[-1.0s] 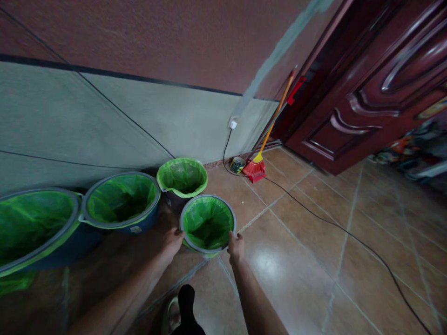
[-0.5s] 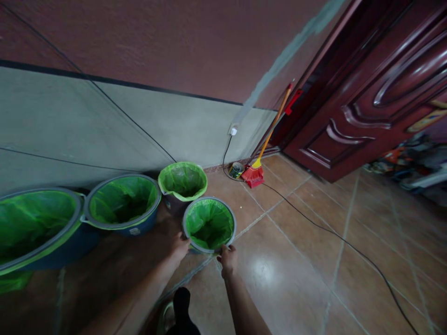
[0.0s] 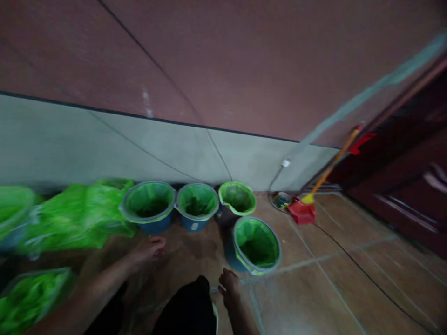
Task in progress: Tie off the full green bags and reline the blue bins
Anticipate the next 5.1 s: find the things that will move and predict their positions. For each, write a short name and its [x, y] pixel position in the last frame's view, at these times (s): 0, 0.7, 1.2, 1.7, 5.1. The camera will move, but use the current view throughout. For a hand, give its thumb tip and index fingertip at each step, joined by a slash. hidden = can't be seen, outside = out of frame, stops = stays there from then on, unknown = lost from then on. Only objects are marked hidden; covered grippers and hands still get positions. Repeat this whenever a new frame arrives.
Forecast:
light blue plastic bin: [10, 226] [10, 226] [9, 230] outside [99, 293]
full green drawstring bag: [11, 207] [11, 207] [8, 223] [9, 194] [133, 273]
left hand: [171, 243]/[167, 243] outside outside outside [77, 257]/[81, 256]
right hand: [223, 267]/[225, 272] [47, 271]/[48, 268] outside outside [163, 243]/[163, 238]

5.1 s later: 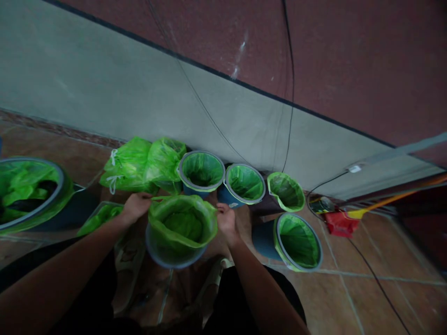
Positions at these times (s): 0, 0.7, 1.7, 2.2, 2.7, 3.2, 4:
left hand: [153, 203]/[153, 202] [172, 200]/[169, 203] [162, 197]/[163, 197] [159, 197]/[162, 194] [161, 190]/[158, 186] [162, 192]/[160, 188] [181, 188]/[187, 175]

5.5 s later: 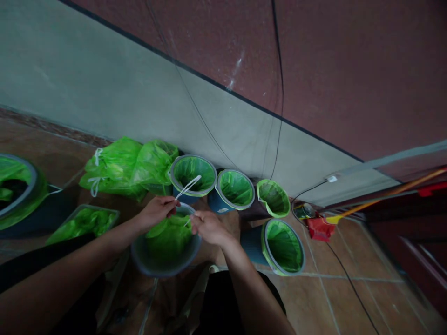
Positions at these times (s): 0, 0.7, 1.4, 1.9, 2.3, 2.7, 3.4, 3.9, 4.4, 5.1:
left hand: [181, 202]/[181, 209] [184, 201]/[186, 207] [190, 215]/[184, 223] [186, 215]/[183, 223] [190, 217]/[186, 226] [184, 210]/[184, 215] [182, 213]/[187, 215] [181, 208]/[180, 211] [179, 202]/[176, 210] [188, 209]/[184, 216]
right hand: [188, 215]/[191, 228] [194, 212]/[193, 215] [193, 200]/[188, 204] [192, 205]/[191, 199] unknown

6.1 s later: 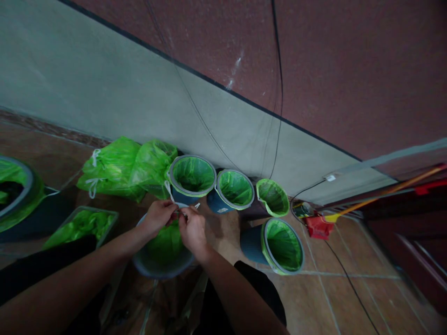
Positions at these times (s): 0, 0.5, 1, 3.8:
full green drawstring bag: [165, 243] [166, 240] [168, 243] [133, 147]
left hand: [178, 204]/[177, 210] [180, 211]/[179, 211] [184, 217]/[185, 216] [115, 143]/[100, 132]
right hand: [181, 217]/[175, 215] [181, 219]/[182, 215] [181, 217]/[183, 216] [150, 138]/[163, 130]

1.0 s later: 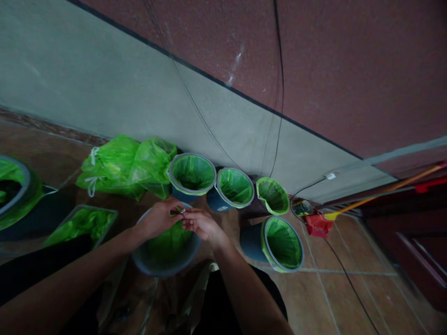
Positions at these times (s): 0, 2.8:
full green drawstring bag: [168, 241] [132, 145]
left hand: [183, 216]/[185, 214] [114, 141]/[99, 130]
right hand: [181, 215]/[183, 214] [149, 136]/[162, 128]

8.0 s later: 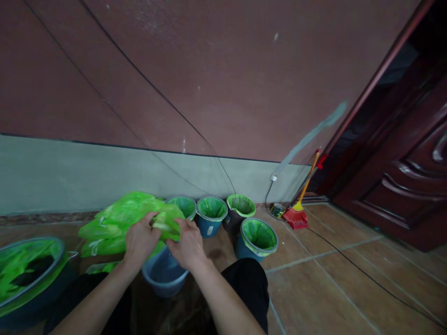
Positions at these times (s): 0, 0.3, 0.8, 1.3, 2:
empty green bin liner: [166, 223] [171, 225] [182, 221] [184, 217] [195, 208]
left hand: [153, 226]/[156, 214] [155, 229]/[156, 217] [134, 228]/[133, 218] [137, 230]/[134, 225] [144, 216]/[140, 211]
right hand: [172, 238]/[175, 223] [194, 223]/[188, 222] [216, 220]/[212, 216] [232, 222]/[229, 217] [246, 218]/[243, 214]

